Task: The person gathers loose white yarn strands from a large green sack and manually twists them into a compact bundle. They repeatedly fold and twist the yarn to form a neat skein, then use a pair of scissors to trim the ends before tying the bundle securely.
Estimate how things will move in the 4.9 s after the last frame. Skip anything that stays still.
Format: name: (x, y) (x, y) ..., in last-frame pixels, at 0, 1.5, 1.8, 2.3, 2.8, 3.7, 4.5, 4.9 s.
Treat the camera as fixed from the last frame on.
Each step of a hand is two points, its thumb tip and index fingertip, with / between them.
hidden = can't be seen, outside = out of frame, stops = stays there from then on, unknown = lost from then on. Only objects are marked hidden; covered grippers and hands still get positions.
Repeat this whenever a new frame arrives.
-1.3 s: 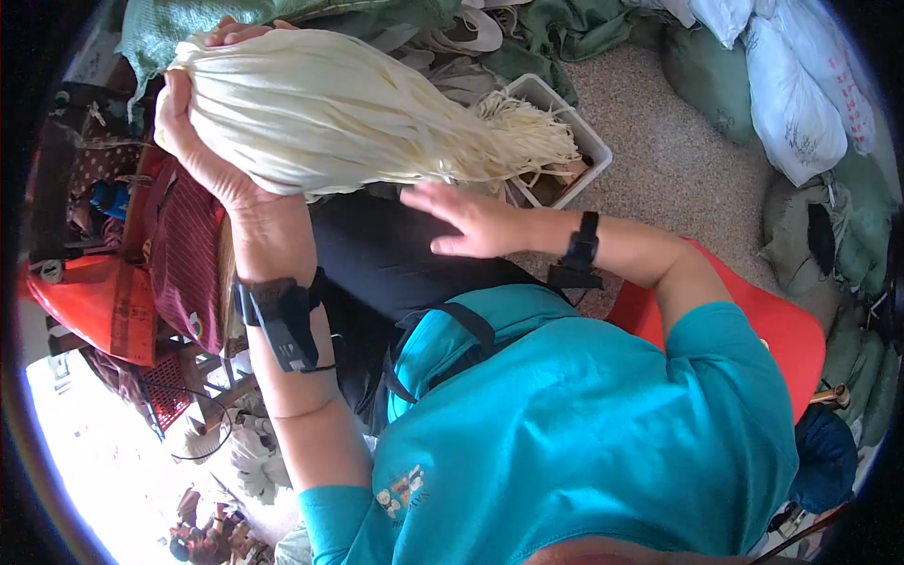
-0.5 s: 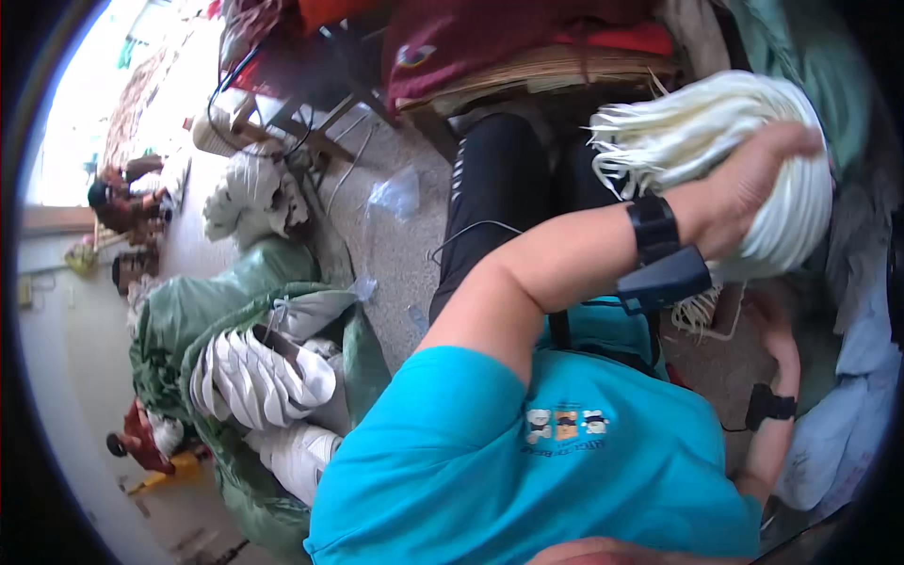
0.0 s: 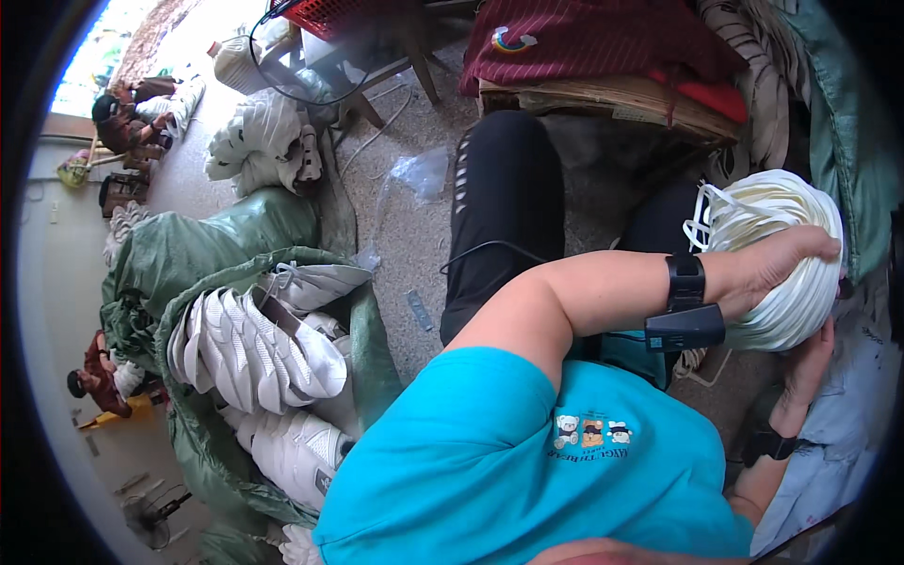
bundle of white yarn strands: (774, 254) (774, 334) (775, 338) (770, 302) (768, 288) (756, 288) (721, 233) (705, 207)
left hand: (834, 246)/(838, 266) (801, 357)/(797, 386) (795, 355)/(795, 374) (797, 298)/(803, 313) (797, 274)/(798, 288) (781, 274)/(785, 287) (736, 200)/(748, 210) (718, 178)/(730, 193)
right hand: (816, 314)/(816, 292) (796, 260)/(777, 254) (823, 251)/(806, 237) (827, 303)/(819, 296) (787, 311)/(800, 318) (813, 306)/(812, 305) outside outside

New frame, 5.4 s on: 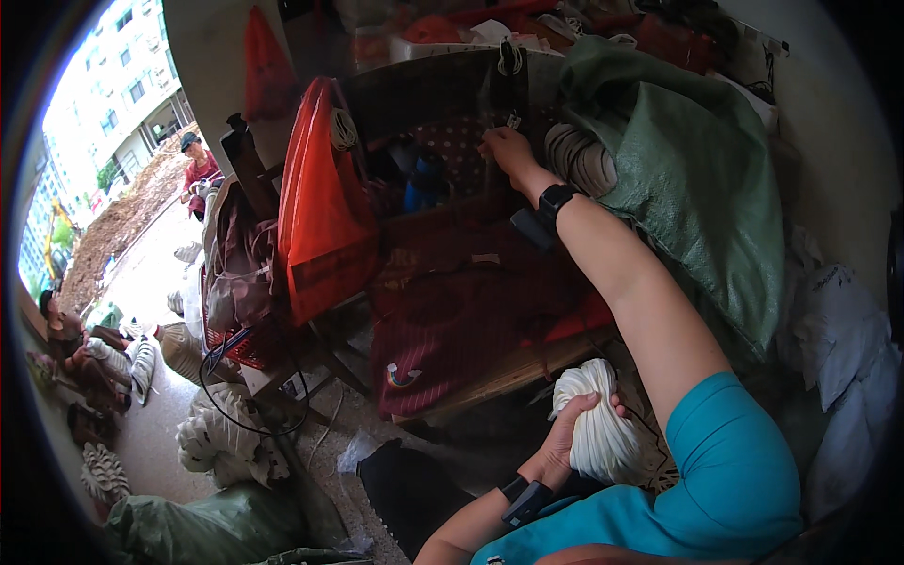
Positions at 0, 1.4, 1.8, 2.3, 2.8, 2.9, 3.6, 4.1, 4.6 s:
bundle of white yarn strands: (597, 421) (616, 437) (617, 435) (611, 426) (604, 420) (610, 422) (595, 421) (574, 422) (569, 420)
clear plastic tie strip: hidden (522, 83) (540, 35) outside (413, 84) (428, 80) (403, 131) (465, 150) hidden
left hand: (595, 396)/(609, 398) (614, 405)/(629, 403) (620, 407)/(636, 407) (618, 396)/(634, 399) (609, 398)/(624, 398) (609, 398)/(626, 397) (589, 402)/(607, 406) (573, 403)/(591, 405) (568, 404)/(586, 401)
right hand: (482, 132)/(479, 138) (560, 108)/(552, 124) (559, 5)/(541, 10) outside (377, 118)/(376, 121) (382, 124)/(383, 123) (442, 56)/(454, 76) (452, 49)/(448, 59) (462, 40)/(466, 36)

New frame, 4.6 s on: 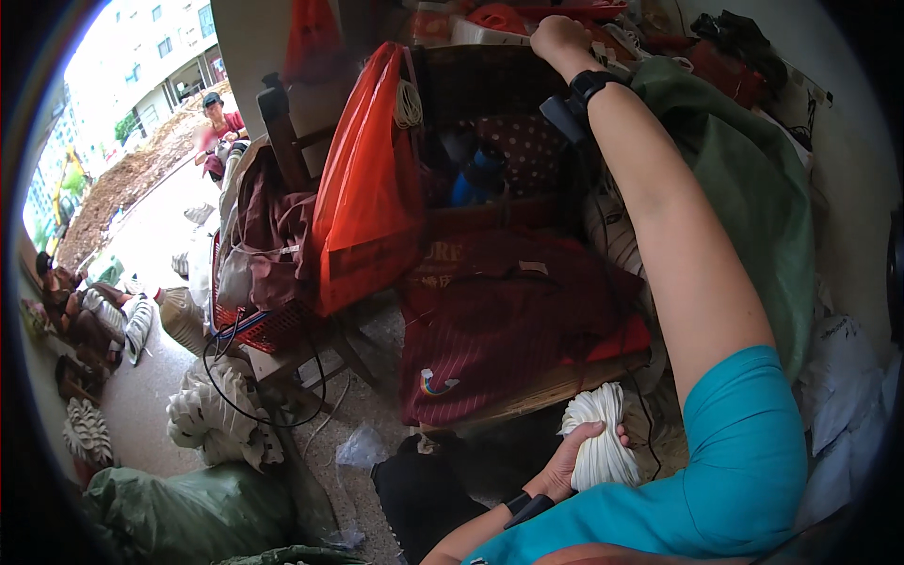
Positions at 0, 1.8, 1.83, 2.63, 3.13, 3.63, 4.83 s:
bundle of white yarn strands: (600, 441) (630, 467) (634, 469) (649, 476) (646, 474) (647, 473) (665, 484)
clear plastic tie strip: hidden (763, 410) (764, 419) (696, 485) (694, 488) hidden (622, 442)
left hand: (603, 425)/(619, 423) (615, 437)/(639, 430) (620, 437)/(645, 429) (641, 452)/(656, 433) (648, 449)/(648, 432) (663, 459)/(647, 438) (617, 438)/(608, 450)
right hand: (545, 31)/(548, 28) (744, 345)/(760, 343) (748, 360)/(769, 355) (664, 456)/(671, 447) (672, 465)/(659, 457) (665, 467)/(664, 462) (647, 457)/(638, 430)

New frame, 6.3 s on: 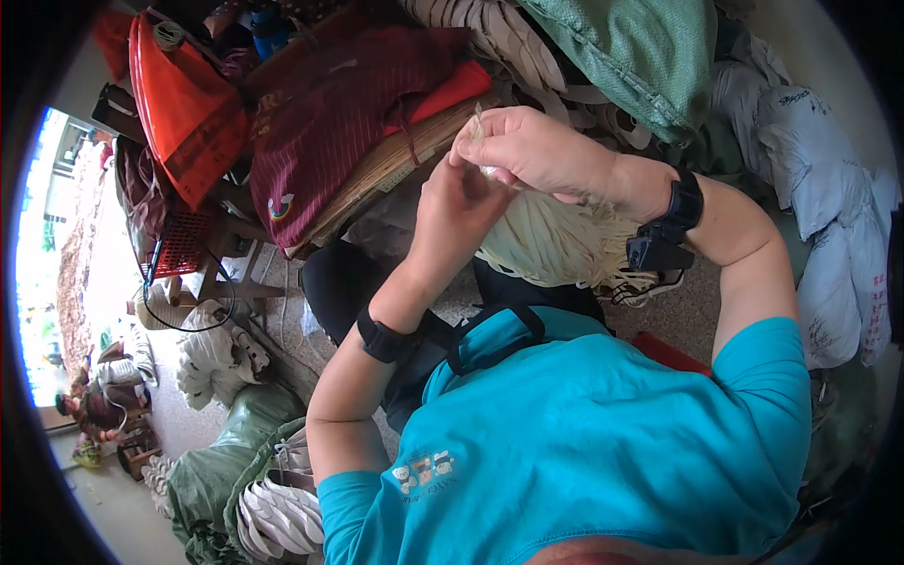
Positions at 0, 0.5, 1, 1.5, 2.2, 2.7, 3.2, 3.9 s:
bundle of white yarn strands: (544, 237) (540, 228) stops
clear plastic tie strip: (473, 137) (481, 166) (510, 189) (480, 206) (451, 210) (447, 198) (440, 158) (468, 174)
left hand: (511, 192)/(489, 162) (477, 167)/(493, 179) (473, 185)/(479, 182) (460, 183)/(456, 173) (472, 209)/(454, 208) (468, 202)/(455, 198) (442, 172)/(454, 169) (467, 192)/(466, 185)
right hand: (459, 146)/(454, 161) (475, 147)/(469, 161) (484, 121)/(472, 123) (492, 179)/(467, 184) (489, 158)/(481, 149) (483, 176)/(474, 170) (483, 173)/(475, 163) (478, 171)/(461, 163)

